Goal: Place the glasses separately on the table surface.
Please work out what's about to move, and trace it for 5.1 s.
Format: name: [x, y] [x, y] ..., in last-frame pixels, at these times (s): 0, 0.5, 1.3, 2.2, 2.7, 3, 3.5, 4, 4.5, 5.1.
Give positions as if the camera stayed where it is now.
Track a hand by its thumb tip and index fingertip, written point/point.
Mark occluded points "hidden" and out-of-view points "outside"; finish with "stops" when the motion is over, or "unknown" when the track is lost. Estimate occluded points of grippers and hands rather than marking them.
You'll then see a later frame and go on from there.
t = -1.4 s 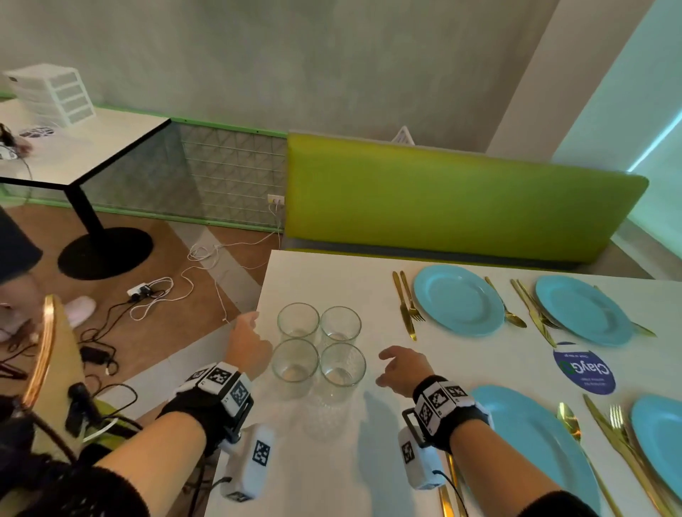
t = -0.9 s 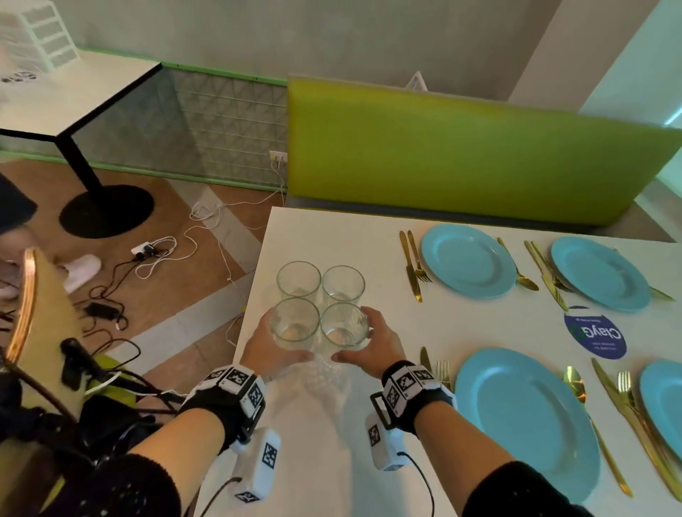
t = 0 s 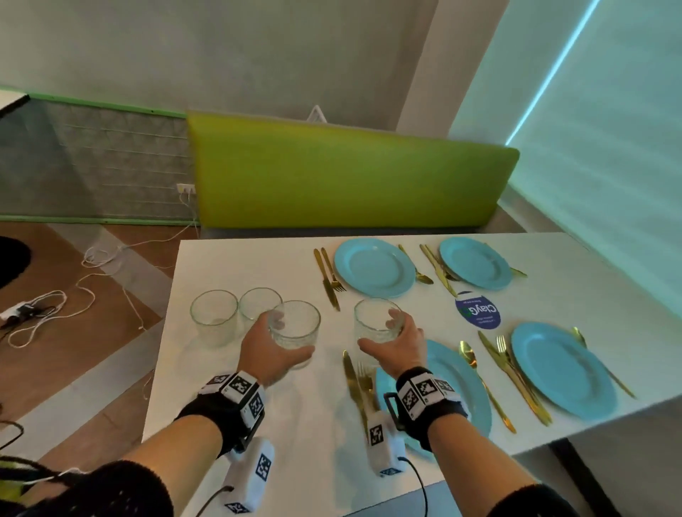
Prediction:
clear drinking glass: [295, 332] [426, 291] [487, 294] [496, 299] stops
clear drinking glass: [378, 326] [516, 309] [542, 297] stops
clear drinking glass: [215, 318] [215, 318] [215, 318] [215, 318] [215, 318] [215, 318] [215, 318] [215, 318] [216, 316] [326, 286]
clear drinking glass: [260, 310] [260, 310] [260, 310] [260, 310] [260, 310] [260, 310] [260, 310] [260, 310] [263, 312] [404, 288]
left hand: [316, 350]/[286, 313] [441, 307]/[416, 274] [501, 308]/[476, 284] [506, 313]/[486, 286] [489, 305]/[455, 273] [435, 311]/[409, 287] [273, 361]/[241, 368] [239, 336]/[181, 305] [237, 332]/[204, 309] [342, 303]/[315, 276]
right hand: [363, 340]/[389, 311] [500, 309]/[528, 304] [532, 293]/[554, 294] [535, 300]/[568, 299] [542, 301]/[584, 299] [496, 301]/[528, 294] [326, 337]/[344, 316] [264, 337]/[294, 302] [251, 331]/[278, 302] [390, 294]/[413, 286]

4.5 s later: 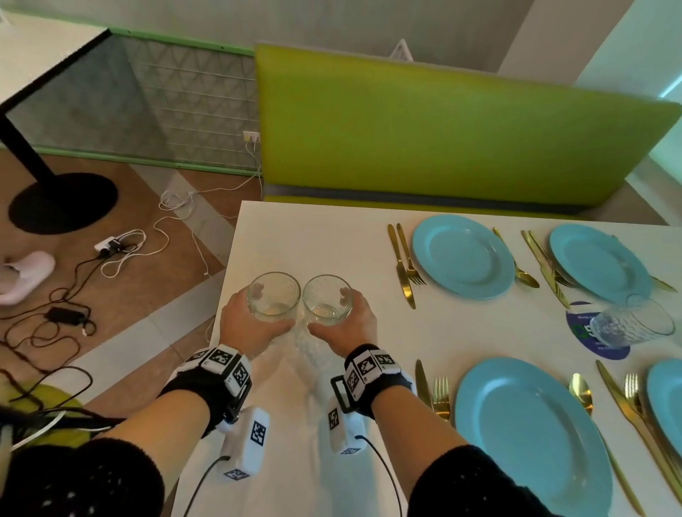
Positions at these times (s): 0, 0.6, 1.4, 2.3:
clear drinking glass: [274, 301] [408, 283] [477, 303] [470, 323]
clear drinking glass: [327, 304] [512, 297] [574, 319] [571, 322]
left hand: [296, 323]/[262, 288] [426, 307]/[394, 266] [491, 328]/[459, 284] [483, 348]/[452, 302]
right hand: [312, 324]/[344, 290] [491, 303]/[522, 294] [548, 324]/[585, 324] [559, 354]/[618, 341]

